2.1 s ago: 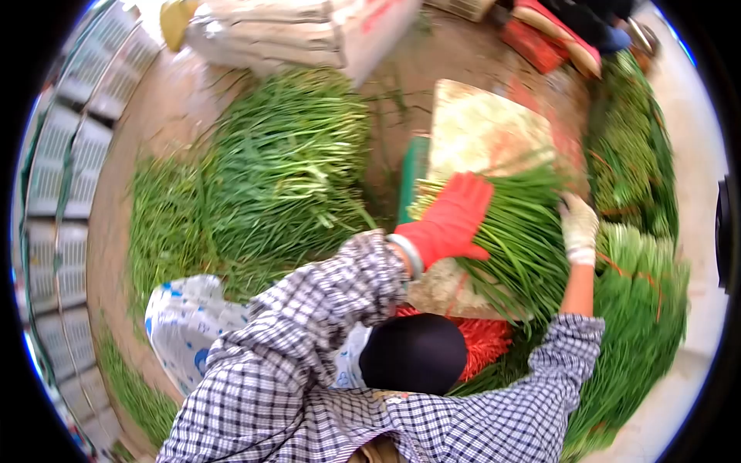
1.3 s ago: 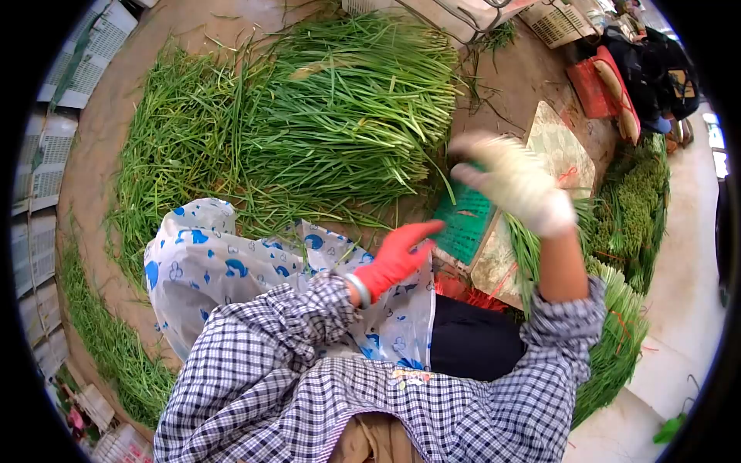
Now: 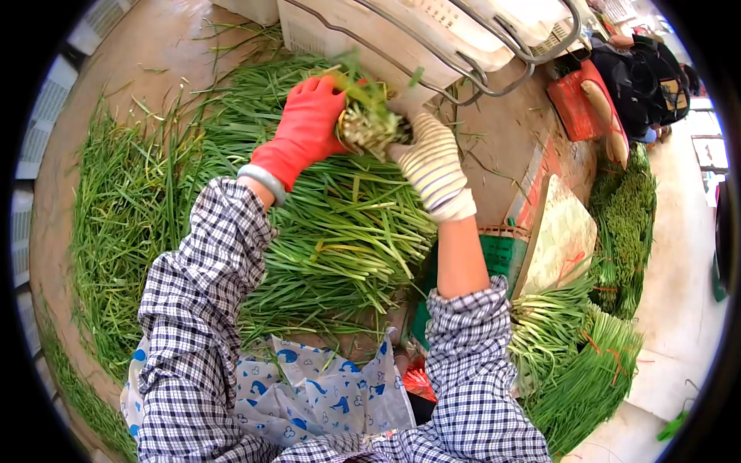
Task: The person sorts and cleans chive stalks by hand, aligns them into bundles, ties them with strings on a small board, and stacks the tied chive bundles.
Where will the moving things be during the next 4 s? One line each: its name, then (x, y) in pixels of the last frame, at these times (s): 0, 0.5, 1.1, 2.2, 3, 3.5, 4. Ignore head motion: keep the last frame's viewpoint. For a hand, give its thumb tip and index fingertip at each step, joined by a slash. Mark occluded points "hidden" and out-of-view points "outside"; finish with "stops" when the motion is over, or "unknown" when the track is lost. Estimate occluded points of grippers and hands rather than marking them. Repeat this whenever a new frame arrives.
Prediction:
bunch of green chives: (366, 120) (202, 129) hidden outside (261, 442) (254, 441) outside
left hand: (353, 139)/(366, 78) (210, 159)/(194, 122) unknown
right hand: (389, 147)/(392, 106) (235, 168)/(304, 8) unknown

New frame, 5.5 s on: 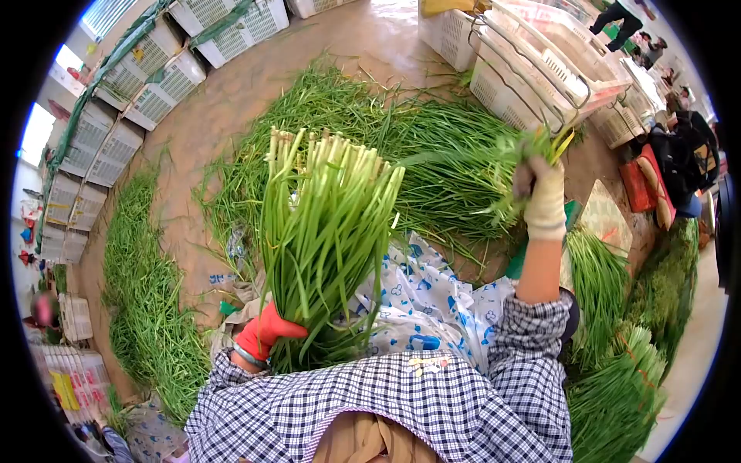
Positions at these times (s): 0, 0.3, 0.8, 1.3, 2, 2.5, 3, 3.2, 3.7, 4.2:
bunch of green chives: (324, 243) (326, 236) (339, 240) (329, 242) (343, 254) (355, 260) (367, 270) (371, 270) (374, 274) (376, 281)
left hand: (309, 334)/(318, 305) (309, 324)/(322, 296) (320, 330)/(330, 286) (323, 319)/(319, 283) (331, 317)/(322, 281) (333, 322)/(323, 290) (330, 327)/(318, 278) (330, 329)/(322, 280) (330, 328)/(329, 284) (332, 328)/(332, 289)
right hand: (517, 148)/(509, 146) (380, 239)/(380, 224) (541, 75)/(532, 58) (374, 173)/(376, 165) (333, 180)/(359, 166) (334, 16)/(342, 18) (339, 169)/(345, 179) (339, 38)/(342, 50) (366, 108)/(367, 105) (395, 104)/(395, 101)

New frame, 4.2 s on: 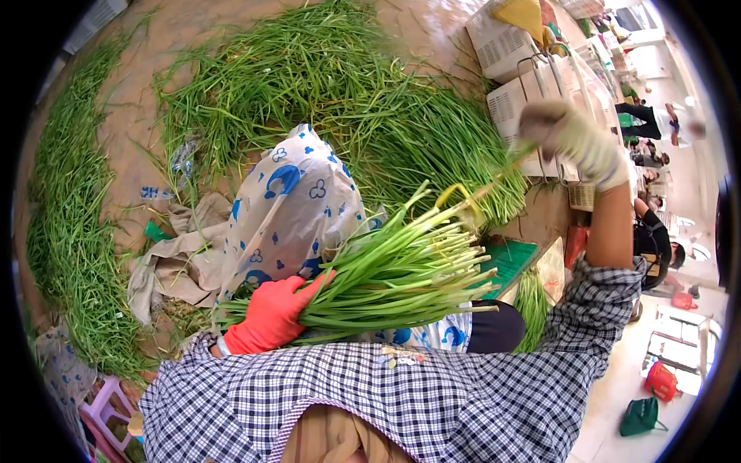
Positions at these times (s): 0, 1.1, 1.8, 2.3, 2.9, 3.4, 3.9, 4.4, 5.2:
bunch of green chives: (382, 275) (387, 284) (392, 286) (387, 284) (367, 248) (371, 240) (351, 228) (355, 229) (352, 223)
left hand: (313, 311)/(332, 272) (311, 310)/(336, 276) (312, 313)/(336, 278) (322, 309)/(333, 271) (339, 303)/(330, 264) (338, 306)/(328, 253) (323, 312)/(320, 260) (318, 316)/(321, 261) (314, 315)/(318, 263)
right hand: (521, 135)/(514, 127) (455, 173)/(447, 169) (484, 226)/(472, 221) (481, 233)/(468, 222) (438, 184)/(446, 181) (561, 115)/(553, 79) (409, 222)/(405, 202) (564, 82)/(553, 66) (502, 69)/(504, 58)

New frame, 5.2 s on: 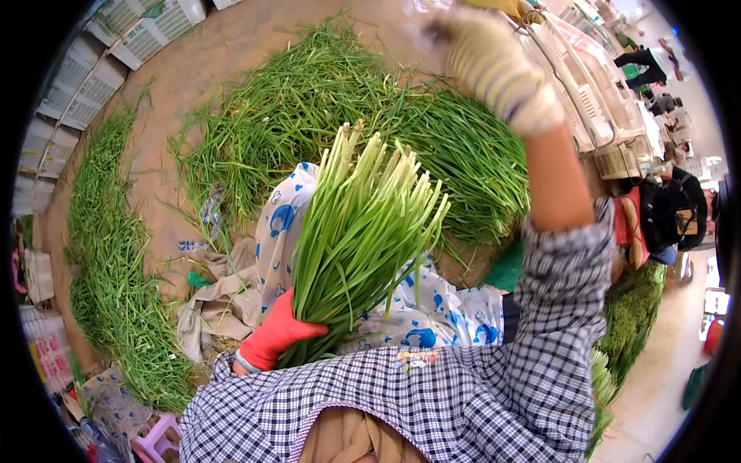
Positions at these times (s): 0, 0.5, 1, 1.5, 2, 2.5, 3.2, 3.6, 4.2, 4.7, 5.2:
bunch of green chives: (353, 243) (352, 247) (337, 230) (323, 224) (323, 239) (328, 238) (326, 246) (332, 239) (321, 249) stops
left hand: (328, 332)/(329, 284) (325, 331)/(328, 285) (316, 332)/(325, 294) (300, 328)/(319, 311) (311, 324)/(327, 283) (299, 314)/(324, 288) (285, 302)/(326, 296) (285, 298)/(319, 291) (286, 294)/(316, 279) stops
right hand: (439, 57)/(441, 46) (448, 82)/(428, 80) (386, 221)/(410, 181) (490, 73)/(501, 50) (365, 194)/(357, 171) (377, 202)/(378, 186) (362, 178)/(365, 170) (390, 68)/(393, 58) (341, 187)/(324, 177) (350, 164)/(342, 157) (353, 195)/(343, 187)

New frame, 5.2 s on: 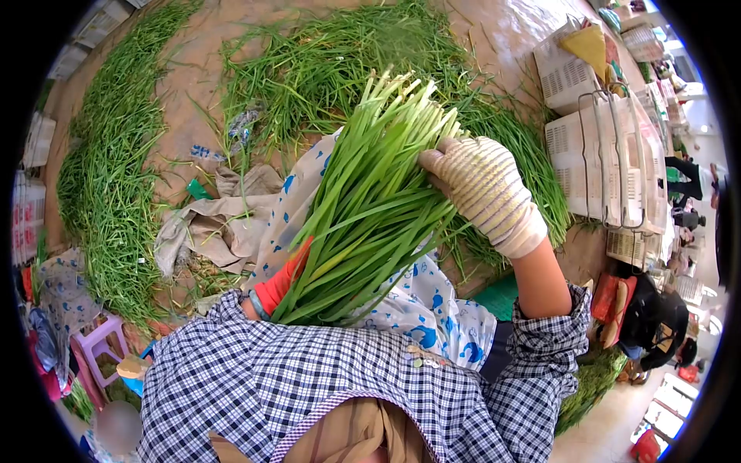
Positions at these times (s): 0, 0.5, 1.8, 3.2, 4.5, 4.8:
bunch of green chives: (370, 208) (375, 202) (375, 197) (382, 226) (393, 232) (398, 236)
left hand: (312, 238)/(350, 237) (301, 237)/(349, 240) (318, 287)/(350, 261) (391, 150)/(395, 79) (449, 189)/(473, 125) (457, 193)/(479, 139)
right hand: (438, 174)/(431, 161) (522, 52)/(520, 52) unknown

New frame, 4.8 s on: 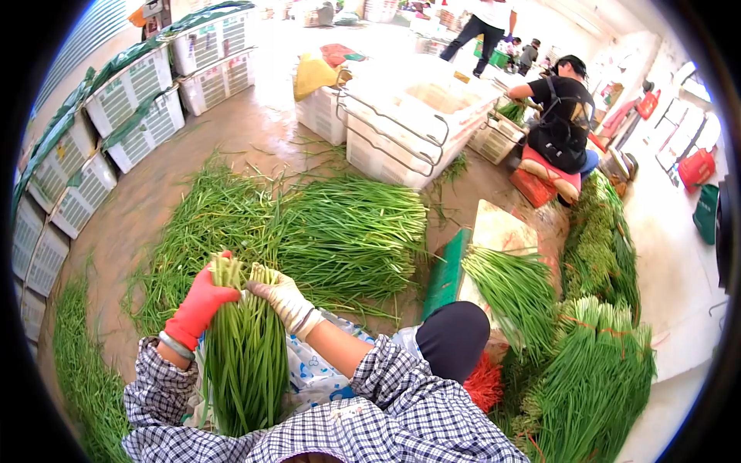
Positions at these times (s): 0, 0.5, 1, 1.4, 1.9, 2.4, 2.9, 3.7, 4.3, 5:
bunch of green chives: (244, 347) (242, 351) (215, 276) (311, 249) (178, 331) (285, 365) (300, 366) (295, 370) (287, 367) (286, 375)
left hand: (237, 297)/(232, 254) (246, 295)/(243, 254) (52, 219)/(50, 197) unknown
right hand: (247, 283)/(247, 271) (261, 281)/(259, 276) (410, 117)/(394, 110) (355, 116)/(375, 90) (205, 251)/(202, 222) (317, 316)/(310, 299) (338, 305)/(319, 279) (298, 322)/(281, 300) (293, 278)/(289, 274) (265, 322)/(262, 319)

